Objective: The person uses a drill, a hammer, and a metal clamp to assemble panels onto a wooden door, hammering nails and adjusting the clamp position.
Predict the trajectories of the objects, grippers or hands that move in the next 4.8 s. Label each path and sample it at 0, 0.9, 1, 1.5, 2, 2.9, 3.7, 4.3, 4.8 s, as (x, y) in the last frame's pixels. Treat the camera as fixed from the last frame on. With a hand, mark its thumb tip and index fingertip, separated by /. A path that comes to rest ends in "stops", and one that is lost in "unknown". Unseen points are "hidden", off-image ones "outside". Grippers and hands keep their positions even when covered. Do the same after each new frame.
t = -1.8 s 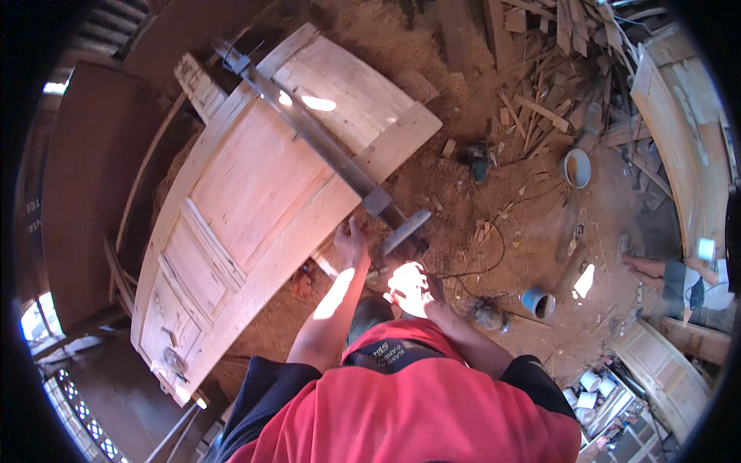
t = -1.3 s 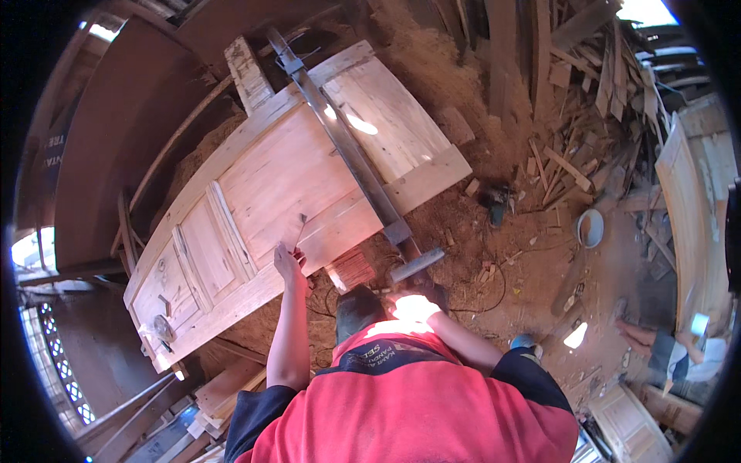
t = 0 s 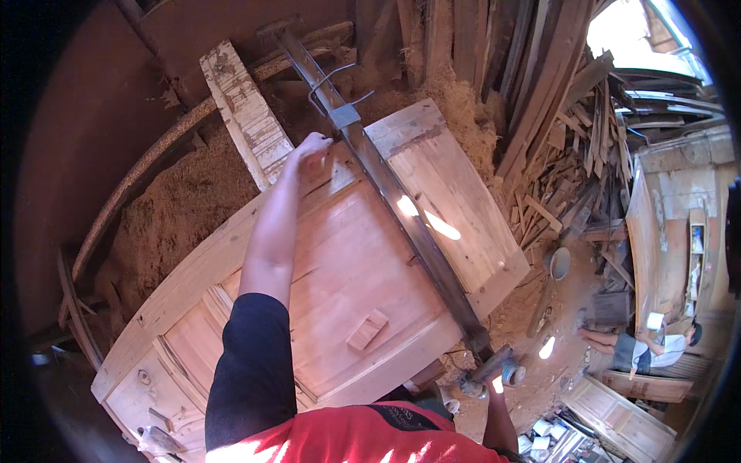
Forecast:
long metal bar clamp: (405, 215) (390, 231) (396, 229) (369, 228) (257, 304) (236, 367) (257, 322) (264, 316) (273, 339)
small flat wood block: (326, 145) (398, 288) (399, 285) (378, 325) (283, 359) (228, 429) (209, 406) hidden hidden
left hand: (318, 141)/(315, 148) (408, 259)/(410, 261) (409, 258)/(409, 258) (380, 290)/(383, 287) (265, 332)/(270, 335) (208, 420)/(218, 418) (189, 397)/(198, 398) (132, 299)/(133, 293) (152, 287)/(157, 277)
right hand: (474, 364)/(480, 357) (466, 378)/(471, 369) (464, 384)/(469, 375) (446, 394)/(450, 384) (399, 414)/(400, 401) (325, 457)/(328, 444) (342, 443)/(344, 435) (344, 454)/(347, 445) (366, 451)/(358, 444)

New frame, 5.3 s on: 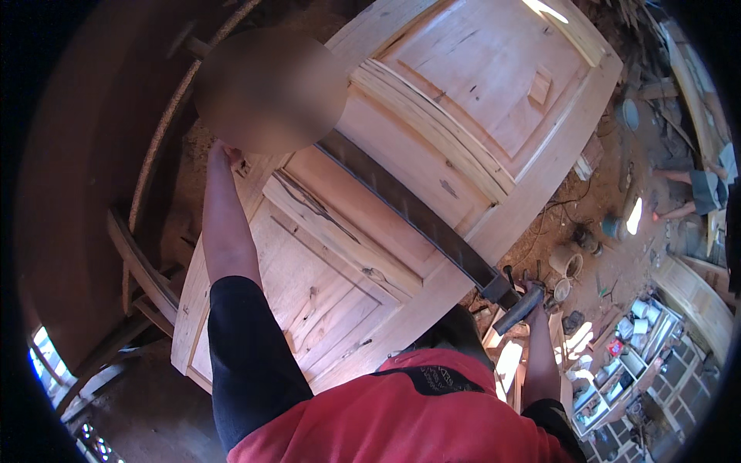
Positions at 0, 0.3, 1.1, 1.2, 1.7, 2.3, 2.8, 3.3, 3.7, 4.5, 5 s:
long metal bar clamp: (388, 191) (366, 171) (333, 149) (331, 148) (334, 147) (343, 152) (365, 169) (407, 207) (407, 207) (407, 207) (391, 184)
small flat wood block: (540, 88) (540, 88) (540, 88) (540, 88) (540, 88) (540, 88) (540, 88) (540, 88) (529, 83) (487, 333) (442, 300)
left hand: (253, 124)/(260, 119) (253, 120)/(258, 118) (258, 118)/(261, 118) (257, 119)/(262, 117) (261, 120)/(264, 119) (262, 118)/(265, 117) (320, 299)/(302, 297) (392, 371)/(375, 368) (407, 395)/(394, 390) (454, 334)/(456, 325) (439, 292)/(431, 288)
right hand: (526, 279)/(518, 278) (549, 273)/(543, 271) (370, 203)/(376, 163) (366, 202)/(372, 156) (375, 195)/(381, 153) (380, 197)/(384, 153) (454, 258)/(463, 227) (518, 120)/(527, 98) (508, 95)/(514, 81) (501, 335)/(496, 327) (514, 298)/(509, 289)

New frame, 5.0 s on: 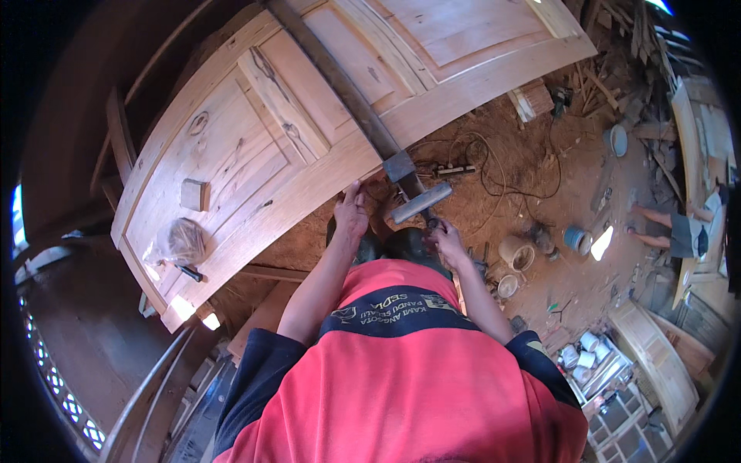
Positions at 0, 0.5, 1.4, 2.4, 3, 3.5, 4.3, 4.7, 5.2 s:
small flat wood block: (353, 191) (362, 198) (379, 174) (386, 182) (363, 194) (369, 180) (381, 175) (379, 177) (375, 178)
left hand: (353, 186)/(348, 183) (340, 193)/(343, 195) (381, 190)/(380, 155) (386, 196)/(387, 158) (345, 188)/(348, 193) (372, 175)/(369, 175) (377, 172)/(377, 168) (373, 172)/(375, 169) (370, 171)/(374, 169)
right hand: (434, 227)/(432, 220) (453, 192)/(448, 192) (452, 234)/(432, 224) (455, 230)/(434, 224) (453, 232)/(445, 230) (438, 233)/(447, 225) (409, 233)/(402, 234) (455, 224)/(443, 216) (406, 251)/(398, 240)

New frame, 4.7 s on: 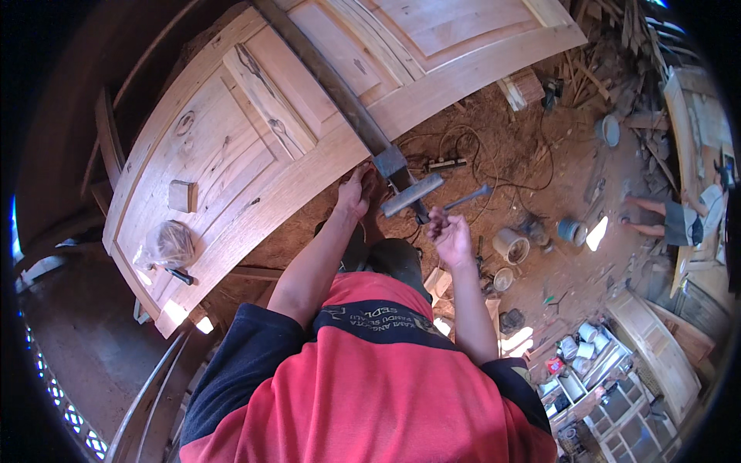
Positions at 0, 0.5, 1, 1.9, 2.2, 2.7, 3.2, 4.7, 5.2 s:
long metal bar clamp: (328, 81) (327, 81) (326, 82) (328, 78) (325, 75) (331, 89) (336, 91) (329, 73) (304, 87)
left hand: (364, 166)/(365, 162) (361, 165)/(364, 163) (361, 164)/(365, 161) (319, 198)/(305, 154) (319, 198)/(307, 154) (316, 200)/(312, 161) (318, 198)/(314, 161) (307, 195)/(315, 165) (309, 194)/(313, 165)
right hand: (449, 216)/(436, 208) (399, 245)/(391, 235) (449, 192)/(446, 202) (430, 235)/(430, 227) (441, 224)/(445, 227) (444, 174)/(439, 170) (386, 222)/(381, 227) (484, 186)/(475, 194) (435, 193)/(436, 196)

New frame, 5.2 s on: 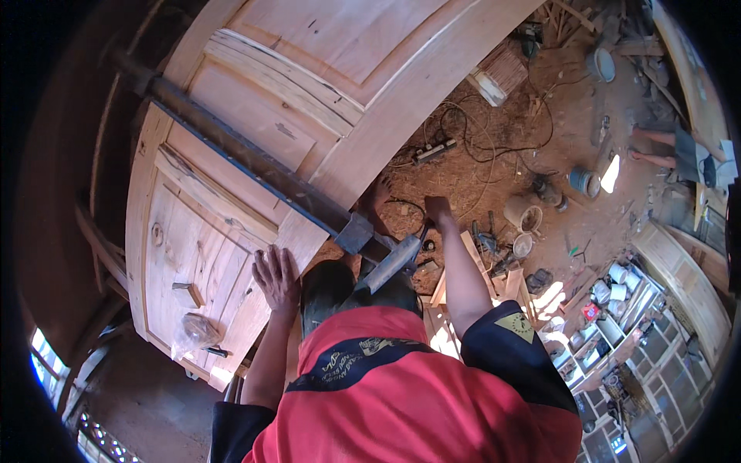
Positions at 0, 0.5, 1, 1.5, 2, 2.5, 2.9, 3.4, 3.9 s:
long metal bar clamp: (245, 156) (244, 161) (250, 154) (264, 154) (254, 173) (243, 186) stops
left hand: (293, 271)/(283, 250) (292, 273)/(282, 254) (294, 275)/(283, 250) (295, 273)/(284, 250) (293, 273)/(285, 252) (306, 288)/(280, 261) (266, 326)/(243, 315) (300, 306)/(279, 288) (314, 297)/(286, 269)
right hand: (423, 208)/(425, 210) (386, 235)/(385, 244) (404, 239)/(391, 238) (393, 276)/(373, 282) (378, 298)/(377, 310) (384, 323)/(381, 312) (423, 324)/(424, 324) (412, 330)/(413, 325) (467, 325)/(464, 325)

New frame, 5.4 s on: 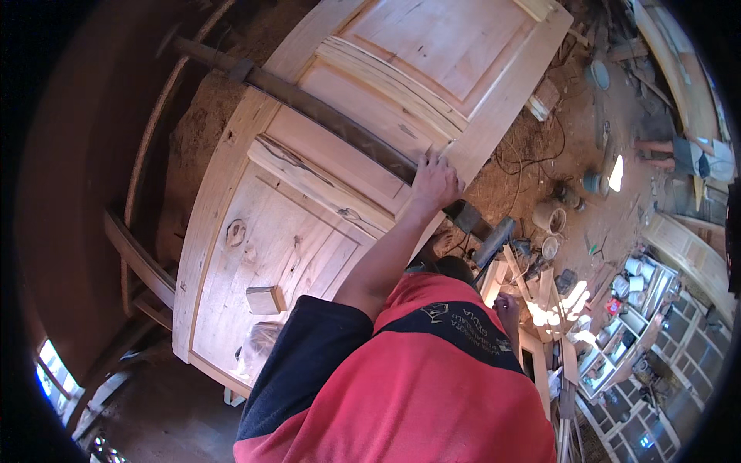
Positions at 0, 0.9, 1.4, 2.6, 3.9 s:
blue electric drill: (525, 249) (525, 249) (525, 249) (527, 245) (547, 331)
left hand: (460, 179)/(449, 175) (458, 180)/(445, 175) (450, 175)/(433, 168) (365, 148)/(356, 154) (551, 339)/(568, 307)
right hand: (499, 298)/(499, 294) (496, 299)/(496, 294) (482, 305)/(481, 302) (522, 238)/(528, 239) (532, 349)/(537, 336)

